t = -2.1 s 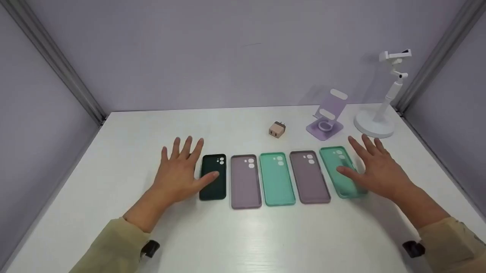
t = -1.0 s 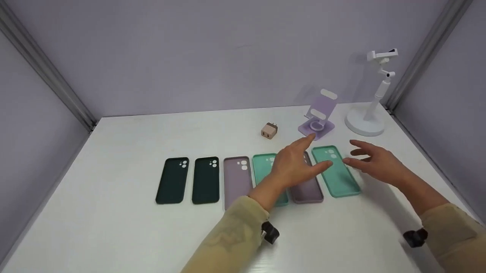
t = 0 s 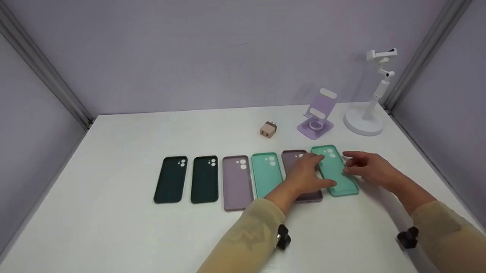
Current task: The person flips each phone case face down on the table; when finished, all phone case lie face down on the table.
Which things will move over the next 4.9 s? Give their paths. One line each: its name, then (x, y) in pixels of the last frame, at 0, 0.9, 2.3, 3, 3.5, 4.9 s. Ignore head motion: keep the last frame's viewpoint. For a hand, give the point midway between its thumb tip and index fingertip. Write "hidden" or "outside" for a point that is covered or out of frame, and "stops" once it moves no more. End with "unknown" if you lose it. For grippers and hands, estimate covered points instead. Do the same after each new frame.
right hand: (341, 161) (341, 160) (348, 155) (344, 152) (340, 150) (336, 154)

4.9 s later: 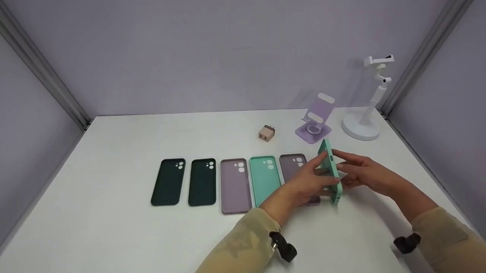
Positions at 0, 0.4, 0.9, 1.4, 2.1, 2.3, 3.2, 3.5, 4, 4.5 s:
left hand: (334, 164) (334, 164) (330, 164) (326, 161) (323, 159) (322, 161) (324, 170) stops

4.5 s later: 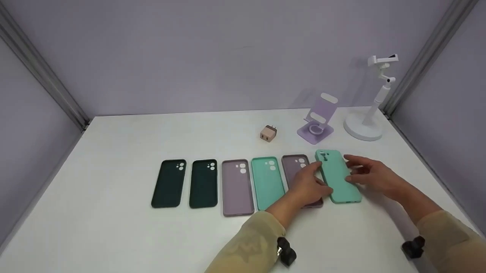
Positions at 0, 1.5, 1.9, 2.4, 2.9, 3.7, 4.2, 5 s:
left hand: (326, 174) (297, 167) (293, 175) (292, 179) (293, 183) stops
right hand: (344, 166) (320, 165) (314, 171) (313, 173) (311, 176) (311, 177) (311, 177) (313, 173)

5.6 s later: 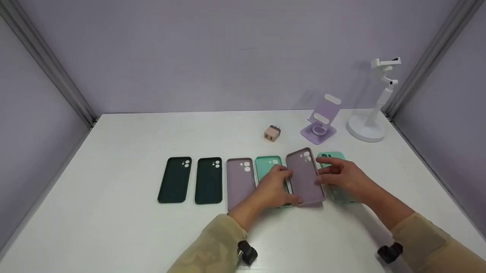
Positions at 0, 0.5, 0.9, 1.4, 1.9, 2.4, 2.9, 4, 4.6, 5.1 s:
left hand: (297, 183) (300, 175) (309, 176) (309, 173) (311, 173) (311, 171) (310, 171) (305, 166) (301, 163) (299, 161)
right hand: (315, 166) (316, 167) (317, 166) (315, 164) (310, 162) (308, 162) (307, 161) (304, 164) (303, 162) (311, 159)

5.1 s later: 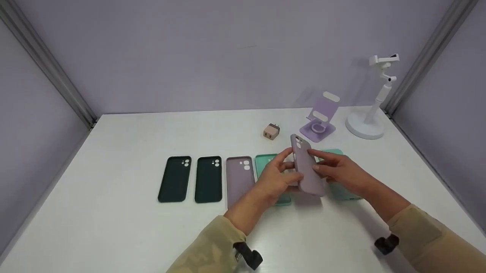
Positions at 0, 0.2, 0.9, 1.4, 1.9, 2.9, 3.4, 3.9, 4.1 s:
mauve phone case: (307, 165) (308, 167) (309, 172) (307, 173) (307, 175) stops
left hand: (298, 159) (297, 160) (295, 164) (295, 166) (294, 167) (295, 170) (295, 171) (292, 164) (281, 161)

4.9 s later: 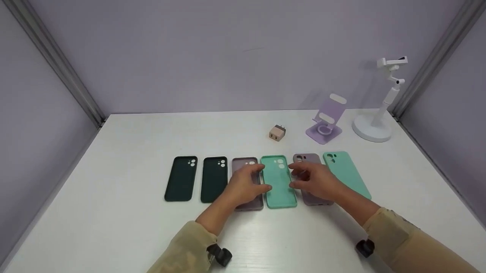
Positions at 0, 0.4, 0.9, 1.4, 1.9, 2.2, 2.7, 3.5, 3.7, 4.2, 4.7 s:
left hand: (268, 174) (269, 177) (270, 180) (270, 180) (270, 180) (270, 180) (270, 180) (271, 180) (270, 176) (279, 175) (281, 173)
right hand: (289, 175) (288, 176) (288, 177) (287, 179) (289, 175) (291, 170) (290, 169) (291, 168) stops

